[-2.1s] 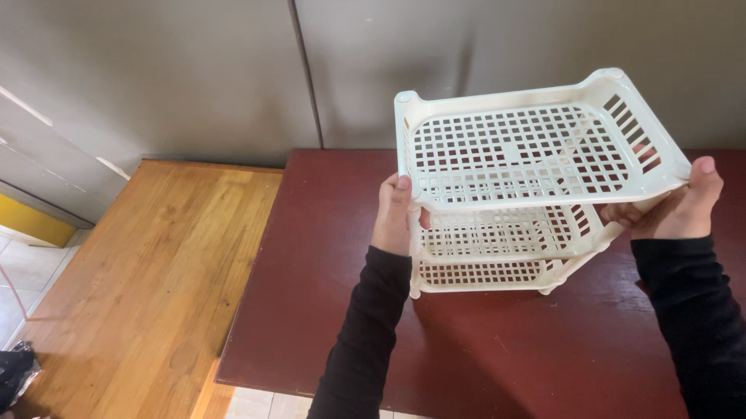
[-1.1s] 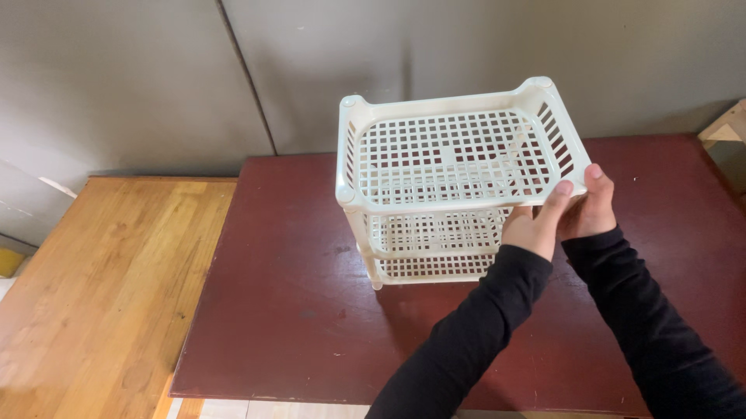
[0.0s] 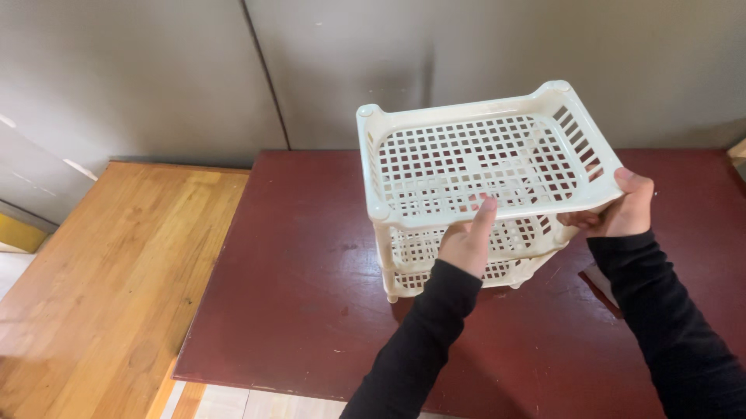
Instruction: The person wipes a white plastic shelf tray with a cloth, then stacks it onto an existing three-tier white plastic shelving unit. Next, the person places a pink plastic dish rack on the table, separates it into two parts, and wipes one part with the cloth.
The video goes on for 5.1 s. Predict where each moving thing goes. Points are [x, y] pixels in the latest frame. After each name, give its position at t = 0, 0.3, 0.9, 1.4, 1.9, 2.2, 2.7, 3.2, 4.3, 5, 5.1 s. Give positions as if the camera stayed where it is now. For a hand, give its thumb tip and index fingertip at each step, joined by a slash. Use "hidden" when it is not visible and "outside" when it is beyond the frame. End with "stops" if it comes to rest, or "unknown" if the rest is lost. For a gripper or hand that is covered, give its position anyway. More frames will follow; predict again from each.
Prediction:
white three-tier plastic shelving unit: [476, 192] [477, 189] [481, 192] [480, 195] [439, 187] [440, 186] [437, 186] [439, 188] [444, 202] [441, 192] [440, 194]
left hand: [489, 206]/[493, 236] [433, 244]/[454, 263] [400, 180]/[401, 179] [439, 206]/[432, 195] [448, 224]/[417, 208] [481, 224]/[425, 196] [478, 237]/[432, 199] [479, 239]/[435, 207] [440, 211]/[436, 193] [509, 226]/[476, 199] [525, 226]/[499, 199]
right hand: [622, 168]/[568, 166] [622, 163]/[573, 165] [488, 239]/[507, 234] [486, 249]/[443, 227] [500, 232]/[463, 204] [506, 229]/[483, 202] [520, 243]/[478, 209] [497, 243]/[479, 210] [604, 206]/[603, 194] [544, 217]/[507, 192] [540, 225]/[510, 196]

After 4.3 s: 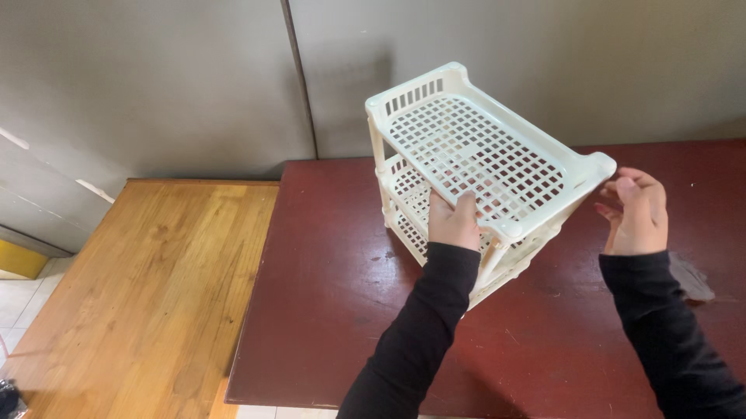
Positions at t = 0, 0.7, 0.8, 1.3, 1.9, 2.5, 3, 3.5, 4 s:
white three-tier plastic shelving unit: [472, 186] [472, 176] [470, 178] [460, 181] [469, 188] [488, 172] [504, 167] stops
left hand: [469, 195]/[463, 179] [545, 201]/[505, 181] [560, 200]/[527, 180] [559, 211]/[534, 192] [431, 197]/[377, 196] [411, 169]/[410, 157] [455, 181]/[438, 178] [449, 190]/[445, 188] [452, 198]/[439, 179]
right hand: [627, 183]/[623, 172] [577, 191]/[533, 174] [572, 200]/[536, 178] [562, 217]/[535, 194] [592, 195]/[538, 192] [618, 167]/[631, 167] [478, 191]/[451, 169] [470, 194]/[445, 183] [469, 208]/[451, 194]

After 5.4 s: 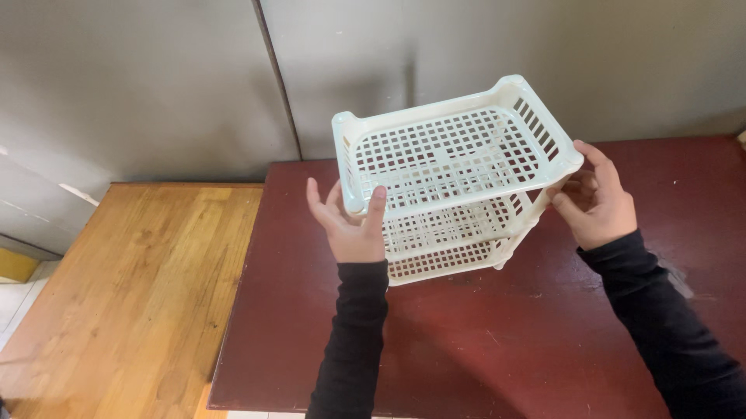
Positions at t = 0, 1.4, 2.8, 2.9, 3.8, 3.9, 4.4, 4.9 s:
white three-tier plastic shelving unit: [449, 184] [389, 159] [355, 168] stops
left hand: [379, 191]/[313, 177] [295, 164]/[282, 149] [392, 191]/[316, 151] [437, 199]/[368, 154] outside outside outside outside
right hand: [554, 194]/[580, 146] [490, 169]/[492, 132] [483, 212]/[518, 151] [502, 225]/[538, 166] outside outside outside outside

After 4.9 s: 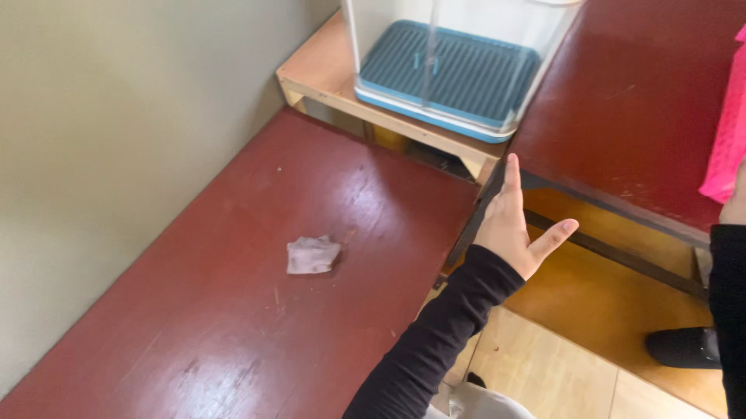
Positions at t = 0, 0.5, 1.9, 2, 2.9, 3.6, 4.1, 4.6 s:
pink slotted dish rack tray with tubes: [730, 128] [730, 128] [702, 132] [686, 134] [633, 147] [551, 173] [431, 207] [303, 295]
pink grid basket tray: hidden outside [679, 237] [662, 244] [593, 258] [558, 188] [430, 220] [297, 314]
left hand: [576, 226]/[506, 155] [732, 214]/[703, 133] [619, 164]/[571, 126] [601, 167]/[559, 143] [567, 190]/[469, 178] [455, 236]/[386, 210] [318, 305]/[259, 280] outside/[143, 410]
right hand: [729, 163]/[738, 149] outside outside outside [709, 158]/[742, 131] [617, 145]/[634, 120] [516, 147]/[527, 124] [399, 220]/[403, 197]

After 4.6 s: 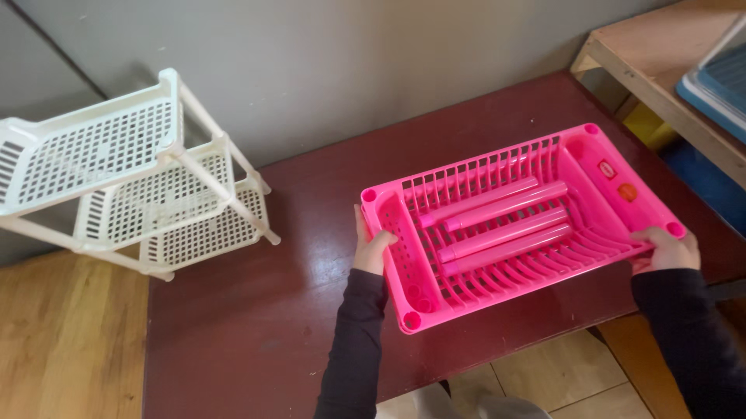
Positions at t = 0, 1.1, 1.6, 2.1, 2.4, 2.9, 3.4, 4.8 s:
pink slotted dish rack tray with tubes: [513, 225] [449, 237] [458, 231] [457, 232] [460, 229] [461, 226] [458, 224] [316, 286]
pink grid basket tray: [513, 233] [450, 242] [462, 232] stops
left hand: [390, 235]/[359, 205] [338, 236]/[335, 228] [352, 233]/[337, 227] [349, 235]/[342, 241] [350, 234]/[341, 239] [353, 236]/[342, 233] [360, 262]/[347, 240] [221, 337]/[204, 316]
right hand: [645, 238]/[665, 221] [541, 235]/[553, 223] [534, 209]/[540, 188] [533, 207]/[542, 190] [537, 202]/[546, 185] [538, 201]/[545, 179] [537, 196]/[540, 170] [407, 249]/[400, 224]

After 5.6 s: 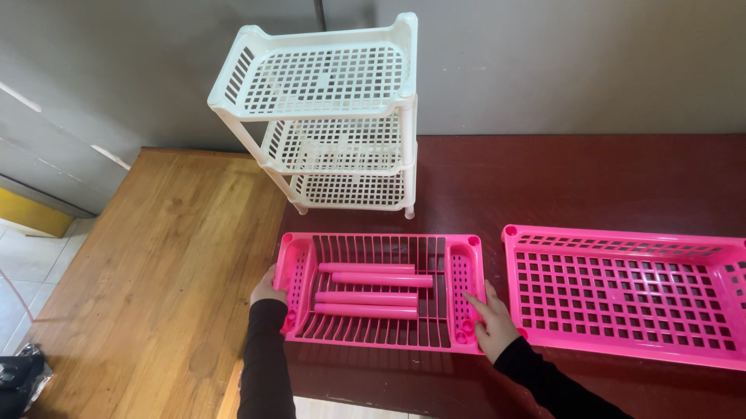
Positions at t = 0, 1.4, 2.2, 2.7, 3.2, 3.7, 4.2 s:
pink grid basket tray: [629, 297] [623, 307] [647, 313] [681, 312] [681, 312] [681, 312] [686, 316]
grey cloth: hidden outside outside [688, 310] [653, 316] [668, 282] [568, 286]
left hand: [284, 288]/[276, 262] [653, 385]/[633, 347] [689, 389]/[655, 367] [724, 348]/[663, 294] [630, 309]/[624, 310] [606, 316]/[591, 286] [541, 307]/[523, 270]
right hand: [478, 323]/[466, 292] outside outside [698, 323]/[680, 293] [692, 331]/[668, 298] [691, 312]/[677, 269] [568, 316]/[559, 279]

